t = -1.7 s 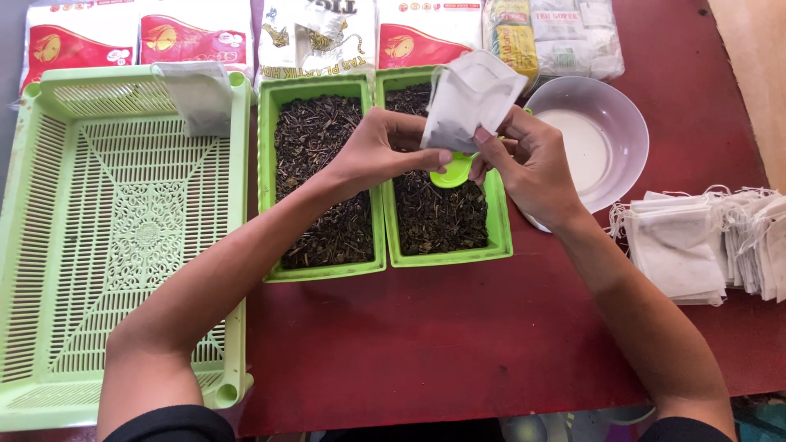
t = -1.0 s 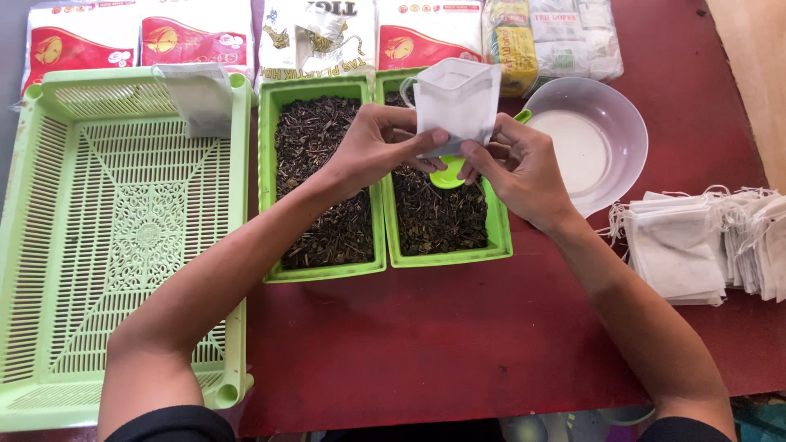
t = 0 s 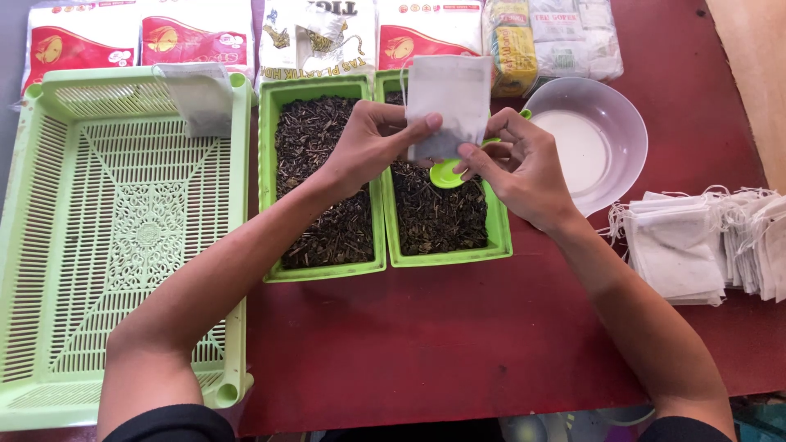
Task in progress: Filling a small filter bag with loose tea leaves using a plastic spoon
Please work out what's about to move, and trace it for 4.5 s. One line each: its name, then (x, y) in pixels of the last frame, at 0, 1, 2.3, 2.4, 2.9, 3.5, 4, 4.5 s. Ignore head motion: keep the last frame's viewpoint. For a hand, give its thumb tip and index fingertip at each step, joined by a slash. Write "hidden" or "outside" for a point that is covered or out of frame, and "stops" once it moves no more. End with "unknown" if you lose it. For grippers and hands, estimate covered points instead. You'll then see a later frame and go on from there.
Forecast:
small white drawstring filter bag: (447, 107) (461, 113) (449, 138) (455, 132) (456, 136) (455, 140) (443, 119) (430, 105)
green plastic spoon: (463, 165) (463, 165) (463, 165) (463, 165) (463, 165) (463, 165) (463, 165) (478, 153)
left hand: (440, 127)/(444, 126) (443, 129)/(445, 124) (442, 170)/(448, 137) (450, 168)/(453, 116) (443, 142)/(442, 126) (437, 127)/(443, 113) (419, 109)/(433, 93) (411, 96)/(416, 81)
right hand: (462, 148)/(470, 140) (475, 140)/(473, 134) (471, 141)/(472, 136) (479, 136)/(483, 132) (463, 162)/(486, 150) (482, 134)/(503, 122) (480, 143)/(503, 110) (478, 156)/(507, 137)

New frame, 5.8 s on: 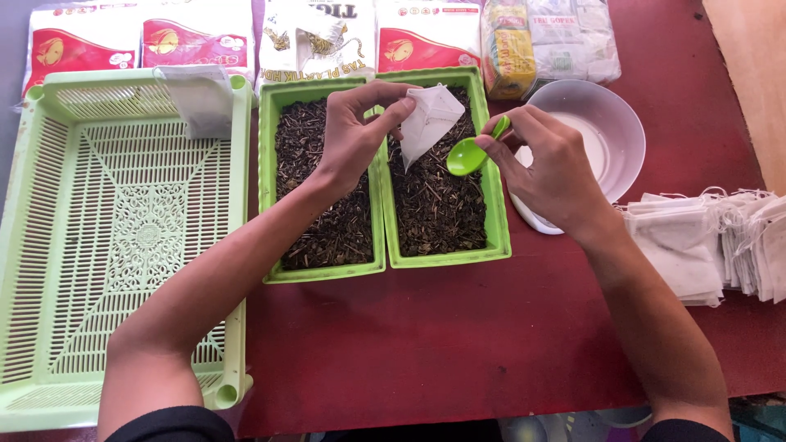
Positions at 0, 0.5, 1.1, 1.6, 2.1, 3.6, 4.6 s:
small white drawstring filter bag: (429, 120) (428, 118) (427, 118) (426, 111) (437, 114) (444, 138) (416, 103)
green plastic spoon: (480, 145) (468, 144) (465, 145) (469, 145) (488, 136) hidden (463, 121)
left hand: (414, 103)/(418, 94) (413, 103)/(416, 100) (411, 102)/(415, 101) (408, 100)/(410, 94) (417, 104)/(423, 91) (429, 115)/(439, 103) (402, 88)/(403, 77)
right hand: (478, 139)/(488, 140) (473, 142)/(478, 138) (474, 138)/(478, 136) (482, 134)/(486, 131) (514, 119)/(509, 117) (532, 117)/(532, 111) (492, 102)/(499, 106)

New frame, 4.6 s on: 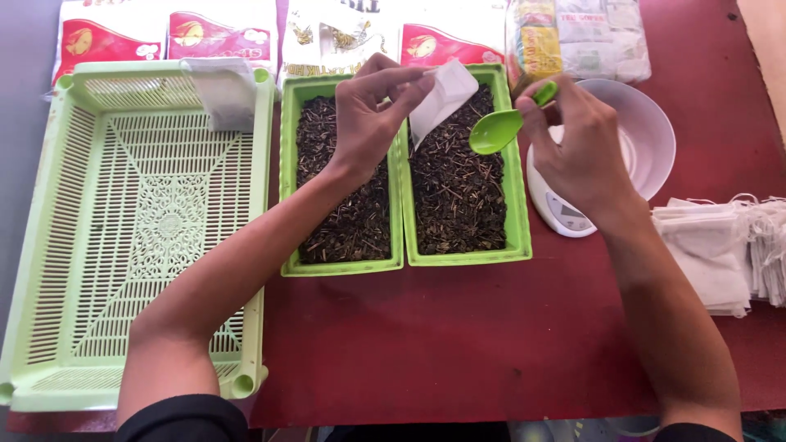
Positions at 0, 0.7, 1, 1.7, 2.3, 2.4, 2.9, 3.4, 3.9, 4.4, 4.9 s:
small white drawstring filter bag: (442, 99) (448, 97) (450, 102) (455, 104) (456, 103) (456, 104) (436, 131) (432, 106) (447, 112) (456, 118) (457, 122)
green plastic spoon: (513, 118) (492, 109) (490, 117) (490, 115) (490, 114) (491, 114) (490, 116) (489, 118) (524, 90) (557, 30) (530, 41)
left hand: (429, 84)/(430, 73) (432, 89)/(433, 71) (438, 93)/(436, 79) (440, 92)/(439, 80) (439, 92)/(437, 81) (439, 94)/(437, 83) (428, 103)/(429, 102) (410, 84)/(406, 87) (437, 103)/(431, 98) (445, 106)/(441, 97) (439, 102)/(441, 94)
right hand: (521, 101)/(527, 104) (494, 96)/(502, 98) (493, 102)/(500, 103) (494, 100)/(500, 104) (493, 101)/(501, 102) (493, 101)/(501, 103) (495, 96)/(500, 102) (499, 96)/(502, 100) (550, 46)/(544, 57) outside (555, 24)/(553, 21)

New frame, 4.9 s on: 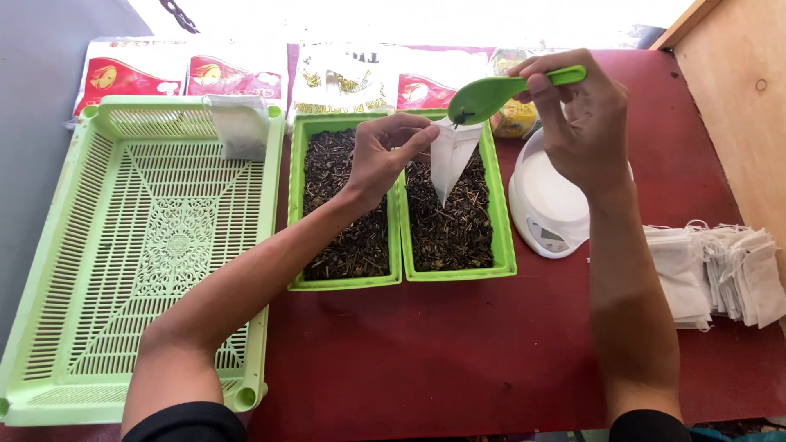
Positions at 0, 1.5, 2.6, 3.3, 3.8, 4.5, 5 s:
small white drawstring filter bag: (452, 152) (432, 146) (431, 144) (432, 141) (435, 138) (464, 193) (462, 187)
green plastic spoon: (511, 88) (481, 138) (474, 147) (471, 153) (483, 151) (548, 122) (532, 133)
left hand: (437, 135)/(438, 129) (416, 130)/(421, 124) (416, 128)/(420, 124) (415, 125)/(419, 120) (419, 124)/(422, 118) (458, 174)/(460, 164) (454, 166)/(457, 156)
right hand: (530, 77)/(528, 74) (484, 125)/(489, 127) (480, 134)/(485, 137) (476, 133)/(481, 140) (494, 128)/(493, 133) (578, 89)/(573, 101) (547, 126)/(551, 127)

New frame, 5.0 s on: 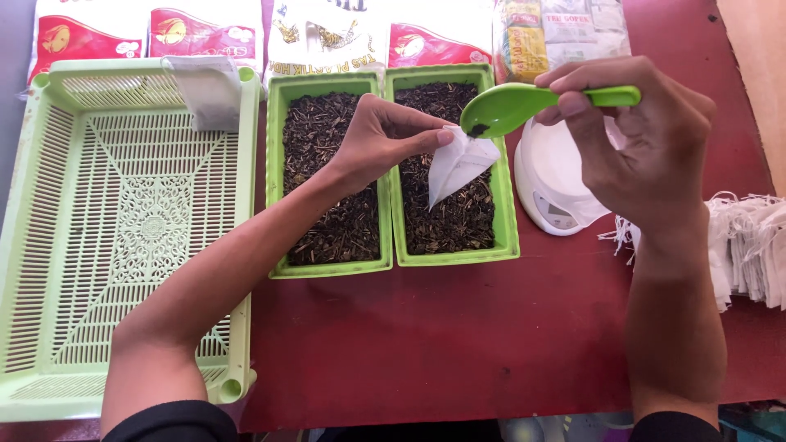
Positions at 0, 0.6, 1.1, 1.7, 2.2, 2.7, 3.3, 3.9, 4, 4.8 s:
small white drawstring filter bag: (459, 163) (443, 135) (441, 137) (442, 131) (442, 136) (442, 126) (430, 111) (434, 113) (436, 110) (452, 135)
green plastic spoon: (543, 99) (517, 160) (477, 163) (489, 153) (534, 80) (526, 74) (483, 146) (484, 137) (494, 133) (531, 73)
left hand: (450, 138)/(455, 126) (438, 112)/(440, 102) (438, 115)/(441, 105) (435, 112)/(436, 97) (436, 111)/(442, 101) (428, 106)/(429, 97) (421, 94)/(420, 85) (426, 98)/(416, 92) (425, 100)/(414, 95) (438, 114)/(440, 97)
right hand: (562, 91)/(567, 92) (510, 136)/(525, 137) (471, 145)/(484, 148) (495, 127)/(494, 134) (565, 58)/(568, 63) (536, 77)/(542, 72) (485, 118)/(505, 128) (491, 109)/(492, 117) (508, 102)/(501, 107) (556, 62)/(556, 63)

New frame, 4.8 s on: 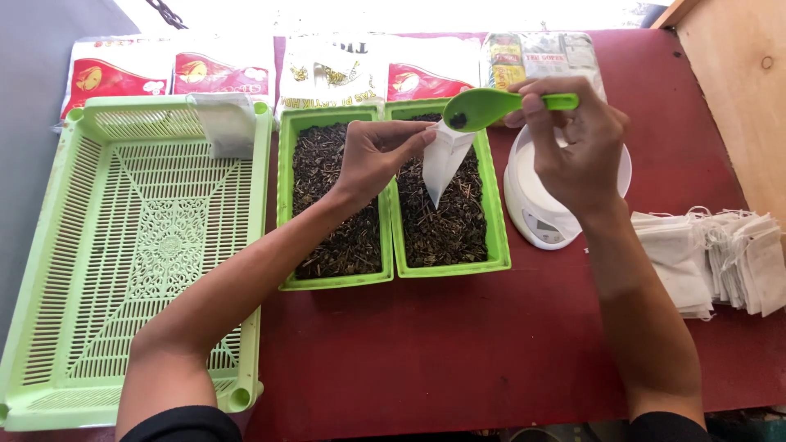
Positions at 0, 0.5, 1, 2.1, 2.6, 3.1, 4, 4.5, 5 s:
small white drawstring filter bag: (445, 157) (432, 141) (417, 129) (416, 120) (419, 116) (424, 130) (428, 153) (431, 138) (418, 117)
green plastic spoon: (507, 104) (513, 95) (461, 114) (458, 120) (470, 126) (511, 95) (460, 95) (448, 96) (482, 119)
left hand: (432, 140)/(433, 126) (417, 126)/(419, 114) (401, 111)/(404, 101) (403, 109)/(402, 99) (405, 111)/(402, 99) (413, 122)/(412, 107) (433, 143)/(427, 136) (422, 129)/(419, 118) (399, 106)/(401, 96)
right hand: (527, 95)/(528, 96) (527, 81)/(524, 80) (463, 98)/(472, 101) (461, 109)/(465, 107) (478, 107)/(480, 107) (529, 61)/(531, 72) (464, 64)/(470, 65) (452, 94)/(455, 90) (483, 94)/(496, 99)

